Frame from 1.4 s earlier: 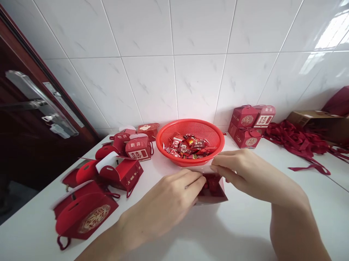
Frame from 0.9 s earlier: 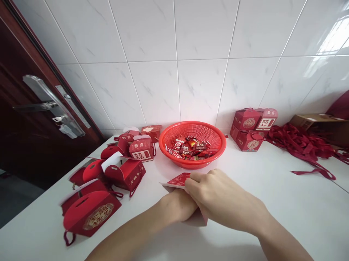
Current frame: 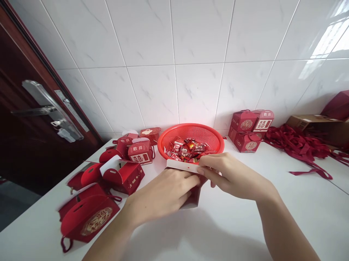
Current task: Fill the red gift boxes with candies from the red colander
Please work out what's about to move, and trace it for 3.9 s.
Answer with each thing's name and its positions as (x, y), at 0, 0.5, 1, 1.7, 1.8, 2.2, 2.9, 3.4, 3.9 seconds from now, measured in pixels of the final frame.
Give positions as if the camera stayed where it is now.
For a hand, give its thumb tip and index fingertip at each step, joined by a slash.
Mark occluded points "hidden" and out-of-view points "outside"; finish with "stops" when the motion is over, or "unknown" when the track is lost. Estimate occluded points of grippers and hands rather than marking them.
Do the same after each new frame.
red and gold wrapped candy: hidden (193, 166) (195, 155) (193, 158) (194, 159) (191, 155) (188, 153) (189, 153) (194, 144)
left hand: (190, 187)/(200, 191) (190, 163)/(198, 151) (192, 154)/(192, 148) (188, 154)/(189, 146) (189, 155)/(190, 147) (185, 149)/(187, 144) (184, 148)/(185, 143) (185, 149)/(187, 145) (191, 153)/(193, 151)
right hand: (203, 168)/(214, 179) (203, 170)/(204, 176) (197, 162)/(201, 168) (196, 169)/(204, 172) (196, 171)/(203, 173) (196, 165)/(202, 167) (191, 160)/(191, 156) (190, 158)/(190, 158) (195, 151)/(198, 147)

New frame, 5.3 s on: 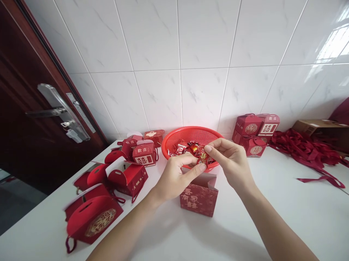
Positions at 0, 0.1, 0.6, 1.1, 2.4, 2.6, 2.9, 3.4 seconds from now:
red floral gift pouch with gold characters: (198, 197) (198, 197) (198, 197) (198, 197) (215, 195) (213, 198) (210, 195) (210, 194)
red and gold wrapped candy: (203, 157) (203, 157) (207, 157) (309, 204) hidden hidden hidden hidden
left hand: (205, 163)/(196, 177) (205, 164)/(195, 177) (207, 167)/(204, 175) (196, 163)/(198, 163) (204, 178)/(208, 180) (207, 184)/(210, 172) (199, 175)/(206, 179) (202, 175)/(207, 171)
right hand: (205, 146)/(208, 153) (204, 146)/(208, 154) (208, 143)/(211, 151) (292, 190)/(303, 193) (222, 201)/(237, 180) (219, 189)/(225, 170) (220, 186)/(220, 178) (224, 179)/(221, 181)

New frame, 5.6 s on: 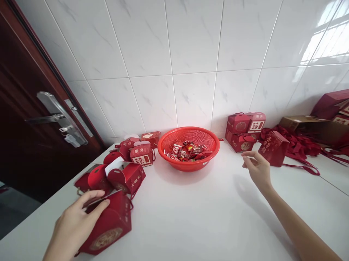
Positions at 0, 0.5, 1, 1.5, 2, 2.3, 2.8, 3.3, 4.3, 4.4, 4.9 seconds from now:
red gift box with cord handle and white interior: hidden (182, 206) (189, 193) (179, 196) (180, 201) (183, 206) (190, 192) stops
right hand: (243, 156)/(243, 157) (210, 179)/(205, 177) (193, 195)/(192, 189) (195, 201)/(189, 198) (188, 196)/(184, 194) (199, 206)/(194, 181) (206, 179)/(203, 171) (193, 148)/(192, 145) (196, 145)/(192, 144) (196, 142)/(194, 141) (195, 137)/(198, 138)

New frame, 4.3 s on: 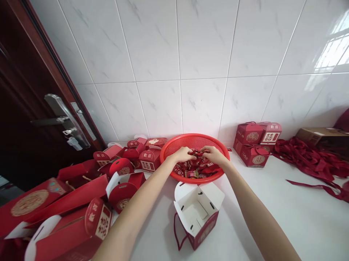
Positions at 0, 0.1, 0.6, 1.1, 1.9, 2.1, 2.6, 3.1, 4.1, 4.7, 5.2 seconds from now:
left hand: (196, 159)/(192, 161) (196, 155)/(194, 157) (196, 154)/(201, 150) (196, 165)/(200, 167) (198, 174)/(199, 164) (198, 173)/(197, 167) (194, 153)/(194, 153) (204, 173)/(208, 167) (197, 159)/(199, 160) (192, 185)/(193, 182) (192, 185)/(191, 182)
right hand: (202, 155)/(199, 153) (203, 152)/(200, 150) (202, 147)/(206, 147) (206, 144)/(210, 146) (208, 148)/(210, 147) (208, 148)/(210, 147) (211, 146)/(213, 144) (212, 144)/(214, 142) (211, 145)/(212, 142) stops

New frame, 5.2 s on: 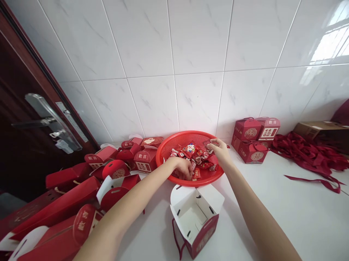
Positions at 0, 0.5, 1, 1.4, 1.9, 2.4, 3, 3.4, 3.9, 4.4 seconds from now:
dark red candy packet: (209, 149) (208, 147) (209, 149) (208, 149) (209, 148) (209, 145) (205, 140) (222, 138) (230, 136) (228, 138)
small green and gold wrapped candy: hidden hidden hidden hidden hidden (198, 154) (187, 139) (210, 132) (217, 130) (214, 132)
left hand: (189, 184)/(188, 181) (193, 152)/(194, 156) unknown
right hand: (207, 144)/(209, 141) (207, 144)/(209, 141) (207, 144)/(209, 141) (207, 144)/(209, 141) (207, 144)/(209, 141) (207, 142)/(210, 141) (204, 136)/(203, 137) (216, 134)/(217, 135) (226, 130)/(226, 131) (223, 132)/(224, 133)

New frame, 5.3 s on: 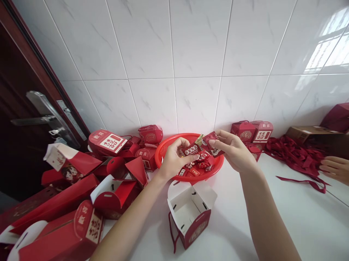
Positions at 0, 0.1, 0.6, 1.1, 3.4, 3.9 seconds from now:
red gift box with cord handle and white interior: (190, 214) (190, 214) (190, 214) (190, 220) (191, 225) (193, 222)
dark red candy packet: (213, 144) (208, 145) (206, 147) (193, 183) hidden hidden
small green and gold wrapped candy: (200, 140) (196, 141) (194, 147) (181, 190) hidden hidden
dark red candy with white lettering: (190, 150) (189, 153) (193, 159) (190, 228) hidden hidden
left hand: (202, 157)/(188, 149) (201, 157)/(188, 150) (193, 165)/(189, 155) (171, 206)/(175, 199) (186, 214)/(187, 204) (194, 220)/(192, 214)
right hand: (209, 140)/(209, 141) (206, 142)/(207, 143) (201, 149)/(202, 147) (191, 190)/(185, 195) unknown

